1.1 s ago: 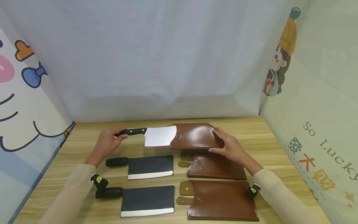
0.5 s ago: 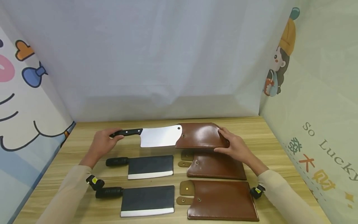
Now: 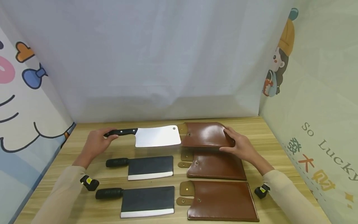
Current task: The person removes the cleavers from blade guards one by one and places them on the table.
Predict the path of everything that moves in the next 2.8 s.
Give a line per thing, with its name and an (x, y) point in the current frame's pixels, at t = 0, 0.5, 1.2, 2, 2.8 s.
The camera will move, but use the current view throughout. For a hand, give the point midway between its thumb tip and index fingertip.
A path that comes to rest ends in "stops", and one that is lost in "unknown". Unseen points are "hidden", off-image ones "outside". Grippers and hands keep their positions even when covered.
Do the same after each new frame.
silver cleaver with black handle: (144, 136) (140, 135) (140, 139) (138, 141) (139, 144)
left hand: (120, 132) (114, 131) (115, 133) (116, 135) (117, 140)

